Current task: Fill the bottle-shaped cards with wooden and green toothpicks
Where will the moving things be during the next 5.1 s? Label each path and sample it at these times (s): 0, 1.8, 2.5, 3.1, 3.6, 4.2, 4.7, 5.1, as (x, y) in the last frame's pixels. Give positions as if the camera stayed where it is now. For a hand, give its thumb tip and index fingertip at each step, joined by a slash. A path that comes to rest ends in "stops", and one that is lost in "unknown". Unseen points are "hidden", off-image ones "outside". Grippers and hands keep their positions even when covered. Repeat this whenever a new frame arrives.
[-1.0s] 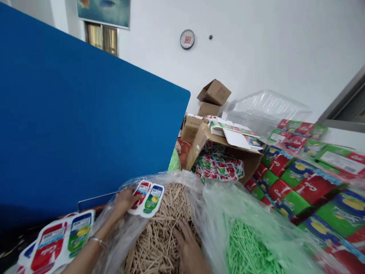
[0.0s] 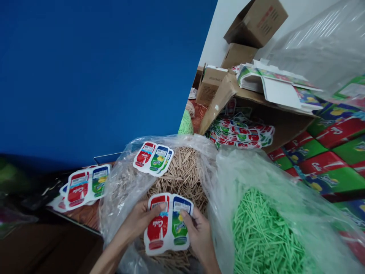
red and green bottle-shaped card: (169, 222) (168, 248) hidden hidden hidden (168, 207) (169, 208) (171, 207)
bunch of wooden toothpicks: hidden hidden (191, 207) (194, 212) (200, 216) (203, 221) (203, 225) (204, 226)
left hand: (169, 206)/(168, 210) (167, 232)/(171, 237) (187, 252)/(183, 255) unknown
right hand: (182, 209)/(178, 209) (158, 233)/(155, 226) (190, 204)/(186, 197) (194, 212)/(183, 208) (200, 218)/(190, 210) (202, 221)/(192, 214) (201, 224)/(190, 217) (201, 224)/(191, 217)

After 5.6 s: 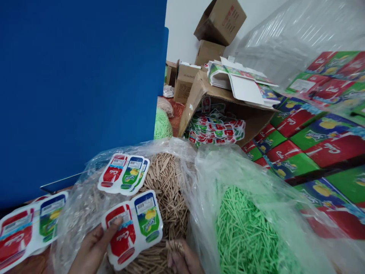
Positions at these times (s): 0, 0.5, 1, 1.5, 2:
red and green bottle-shaped card: (133, 228) (139, 250) (155, 263) (158, 265) (157, 260)
bunch of wooden toothpicks: (176, 247) (174, 236) (171, 221) (167, 224) (167, 226)
left hand: (129, 221)/(125, 219) (136, 232)/(132, 241) (156, 252)/(152, 246) (156, 254)/(155, 250) (154, 250)/(156, 242)

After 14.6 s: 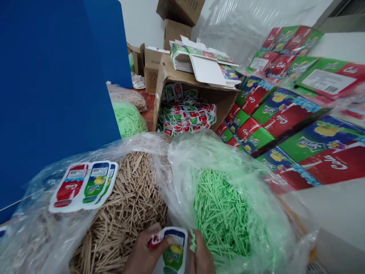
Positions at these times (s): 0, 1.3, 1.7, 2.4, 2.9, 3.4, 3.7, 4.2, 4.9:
red and green bottle-shaped card: (168, 250) (171, 256) (166, 261) (151, 247) (114, 207) (138, 163) stops
red and green bottle-shaped card: (82, 185) (82, 185) (82, 185) (82, 185) (82, 185) (82, 185) (87, 188) (85, 182) outside
left hand: (173, 234)/(163, 244) (162, 257)/(170, 257) (169, 254)/(169, 252) (156, 244)/(146, 253) (95, 204)/(103, 205) (119, 160)/(118, 155) (60, 189)/(57, 188) (66, 181)/(65, 180) outside

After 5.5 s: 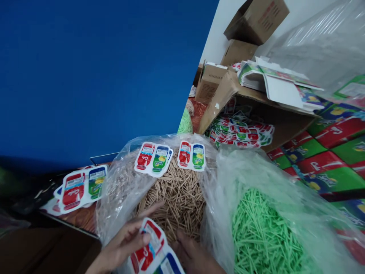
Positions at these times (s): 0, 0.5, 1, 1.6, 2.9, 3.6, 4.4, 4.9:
red and green bottle-shaped card: (157, 253) (186, 258) (169, 248) (168, 243) (157, 212) (162, 207) (142, 190) (148, 196)
bunch of wooden toothpicks: hidden hidden (189, 205) hidden (202, 228) (202, 224) hidden hidden
left hand: (153, 235)/(158, 243) (176, 236)/(182, 244) (164, 224)/(165, 236) (164, 229)/(160, 232) (159, 202)/(156, 207) (159, 198)/(157, 200) (136, 184)/(133, 183) (141, 191)/(141, 192)

